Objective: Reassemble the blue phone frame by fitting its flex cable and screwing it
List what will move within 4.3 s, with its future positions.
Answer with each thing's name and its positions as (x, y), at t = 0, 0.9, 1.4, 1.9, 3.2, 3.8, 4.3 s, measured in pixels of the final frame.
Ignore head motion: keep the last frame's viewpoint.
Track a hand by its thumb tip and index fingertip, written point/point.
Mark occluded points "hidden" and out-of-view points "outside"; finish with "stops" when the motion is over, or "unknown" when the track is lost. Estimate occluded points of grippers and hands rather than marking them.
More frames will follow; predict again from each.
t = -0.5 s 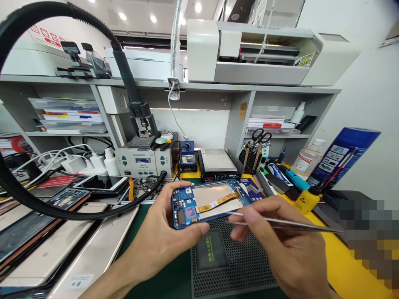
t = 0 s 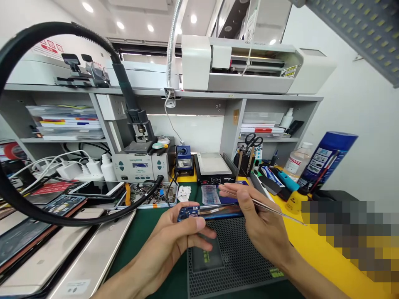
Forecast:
blue phone frame: (211, 213) (206, 218) (206, 224) (208, 228) (213, 231) stops
perforated metal tweezers: (268, 207) (267, 225) (267, 231) (271, 243) (265, 249) (270, 246) (269, 245)
left hand: (206, 217)/(202, 206) (208, 233)/(201, 198) (223, 241)/(207, 204) (233, 246)/(211, 206) (238, 259)/(211, 211) (242, 262)/(214, 211) (239, 255)/(214, 212)
right hand: (237, 192)/(225, 186) (235, 207)/(222, 197) (258, 214)/(242, 221) (236, 219)/(233, 246) (229, 223)/(224, 248) stops

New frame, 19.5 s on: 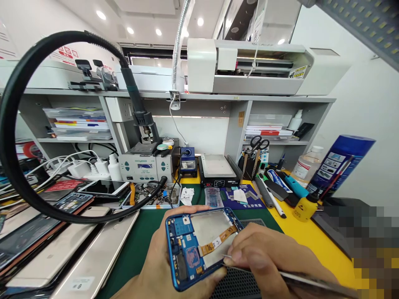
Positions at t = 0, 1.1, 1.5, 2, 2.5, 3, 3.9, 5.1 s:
blue phone frame: hidden (204, 230) (195, 228) (191, 217) (186, 217) (187, 218) (190, 221) (191, 224)
perforated metal tweezers: (290, 278) (252, 183) (234, 200) (236, 209) (236, 210) (235, 209) (241, 214) (242, 211)
right hand: (248, 249)/(237, 267) (233, 192)/(232, 189) (222, 209)/(221, 201) (222, 209)/(224, 207) (222, 204)/(226, 208) (219, 207)/(231, 219) (223, 212)/(241, 231) (225, 209)/(238, 231)

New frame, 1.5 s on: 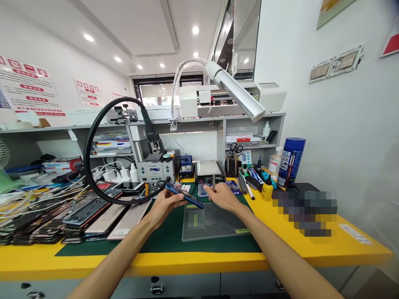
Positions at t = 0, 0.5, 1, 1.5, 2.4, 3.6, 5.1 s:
perforated metal tweezers: (213, 185) (216, 192) (214, 190) (214, 190) (217, 193) (217, 191) (221, 188)
right hand: (205, 190)/(206, 187) (206, 192)/(209, 192) (205, 187)/(209, 191) (203, 189)/(211, 197) (206, 192)/(217, 203) (207, 190)/(216, 204) (210, 185)/(215, 199)

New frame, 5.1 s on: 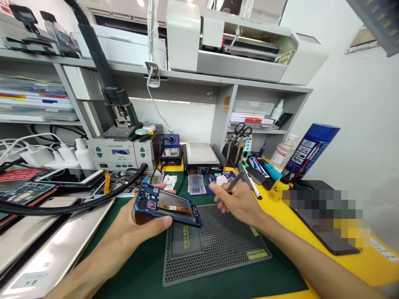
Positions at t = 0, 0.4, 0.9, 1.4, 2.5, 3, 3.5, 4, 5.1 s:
blue phone frame: (168, 206) (177, 201) (191, 204) (185, 208) (188, 213) stops
perforated metal tweezers: (228, 190) (232, 183) (233, 180) (224, 204) (222, 213) (222, 216) (222, 217) stops
left hand: (173, 208)/(167, 184) (167, 202)/(174, 179) (185, 195)/(187, 187) (180, 201)/(192, 195) (182, 202)/(184, 192) (182, 203)/(186, 192) (183, 204)/(188, 193) stops
right hand: (211, 185)/(217, 205) (218, 174)/(217, 193) (216, 186)/(217, 192) (200, 212)/(203, 219) (196, 221)/(196, 227) (197, 224)/(196, 228) (197, 225)/(196, 226) (197, 226)/(196, 231) (195, 229)/(193, 230)

